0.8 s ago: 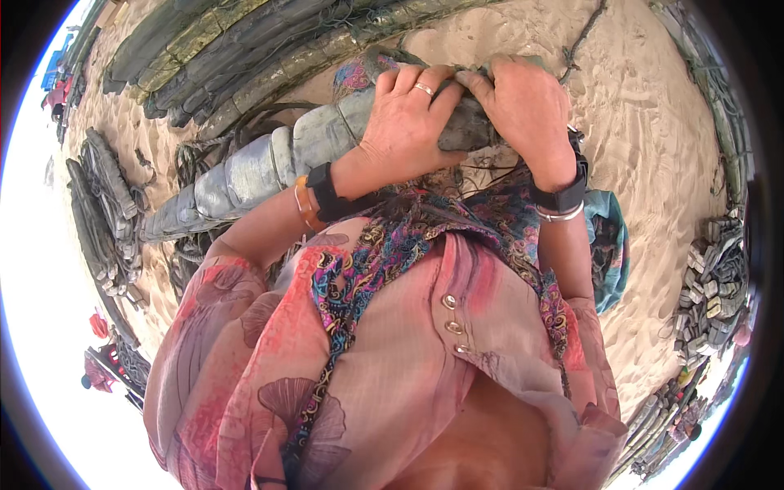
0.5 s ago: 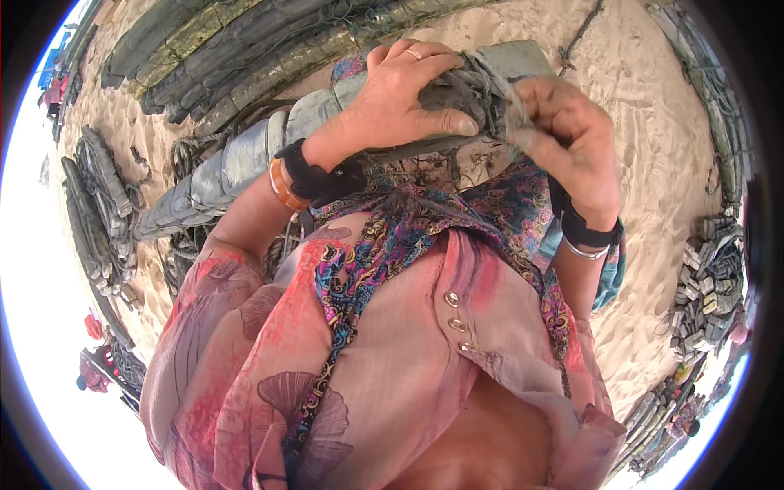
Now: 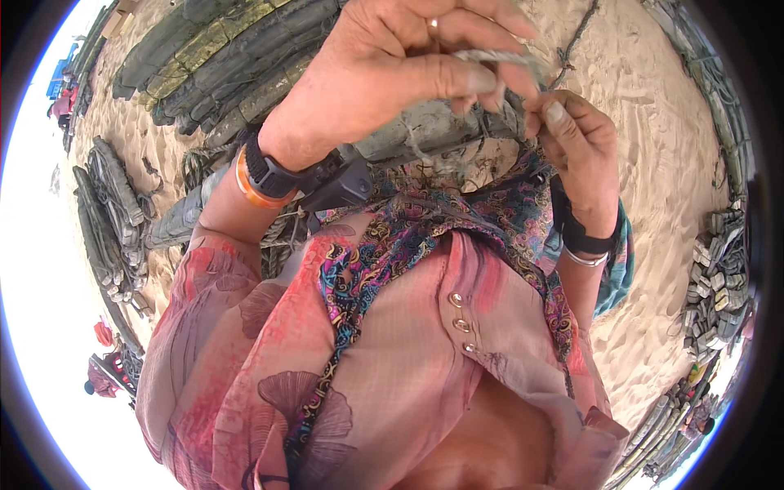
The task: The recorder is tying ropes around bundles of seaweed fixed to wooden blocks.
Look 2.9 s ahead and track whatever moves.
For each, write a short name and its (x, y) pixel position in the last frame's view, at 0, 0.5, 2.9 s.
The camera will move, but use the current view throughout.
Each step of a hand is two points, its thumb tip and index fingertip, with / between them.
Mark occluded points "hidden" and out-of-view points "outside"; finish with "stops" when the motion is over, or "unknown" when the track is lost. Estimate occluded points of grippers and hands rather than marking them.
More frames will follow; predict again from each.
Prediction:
frayed grey rope: (521, 67) (554, 133) (516, 123)
left hand: (491, 98)/(531, 52) (438, 148)/(468, 146) (463, 89)/(476, 74)
right hand: (542, 114)/(525, 104) (745, 205)/(741, 183) (556, 204)/(553, 214)

